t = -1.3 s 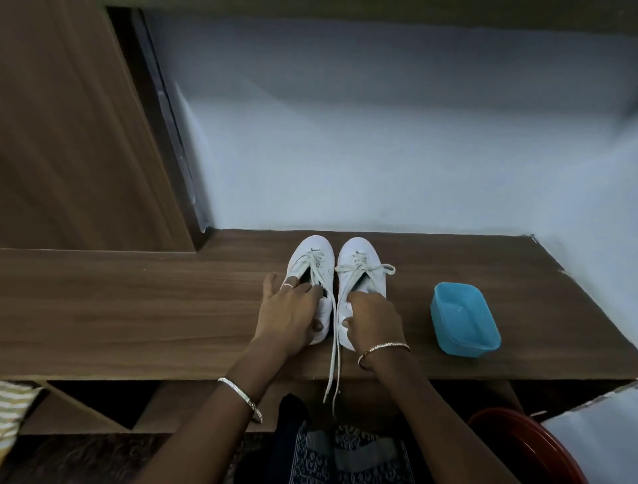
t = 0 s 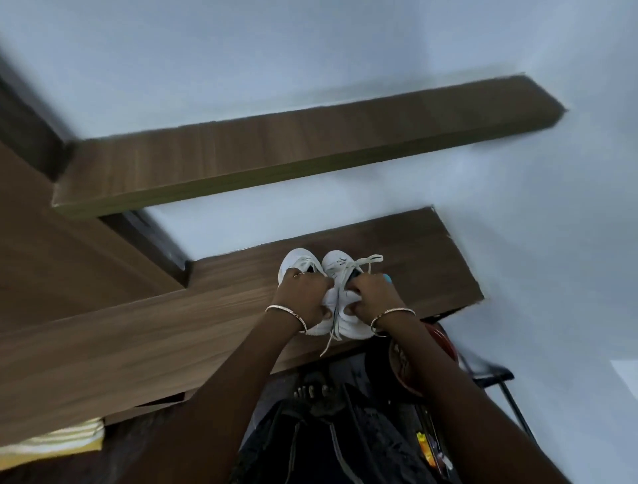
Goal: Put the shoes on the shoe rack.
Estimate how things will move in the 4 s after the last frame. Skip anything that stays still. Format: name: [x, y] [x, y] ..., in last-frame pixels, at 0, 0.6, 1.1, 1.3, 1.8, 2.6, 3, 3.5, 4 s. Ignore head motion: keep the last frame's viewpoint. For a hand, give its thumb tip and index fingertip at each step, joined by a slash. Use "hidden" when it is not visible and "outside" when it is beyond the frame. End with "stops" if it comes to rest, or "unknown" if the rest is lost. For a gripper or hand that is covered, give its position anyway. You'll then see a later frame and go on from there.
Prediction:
white sneaker with untied lace: [304, 284] [442, 316] [515, 391] [513, 405] [485, 414] [483, 422] stops
white sneaker with tied lace: [347, 289] [481, 361] [545, 450] [541, 460] [511, 460] [509, 465] stops
blue plastic container: [387, 279] [387, 279] [387, 279] [387, 279] [387, 279] [387, 279] [387, 279] [392, 293] [458, 277]
left hand: [329, 306]/[327, 290] [473, 354]/[484, 332] [530, 431]/[552, 419] [512, 440]/[535, 434] [463, 436]/[470, 439] [447, 360]/[449, 361] [380, 286]/[386, 281] [382, 274]/[378, 274] [444, 266]/[439, 261]
right hand: [346, 308]/[352, 298] [484, 371]/[497, 369] [548, 459]/[558, 452] [533, 466]/[540, 468] [485, 465]/[485, 468] [453, 386]/[451, 386] [404, 330]/[401, 331] [396, 312]/[391, 316] [462, 294]/[457, 297]

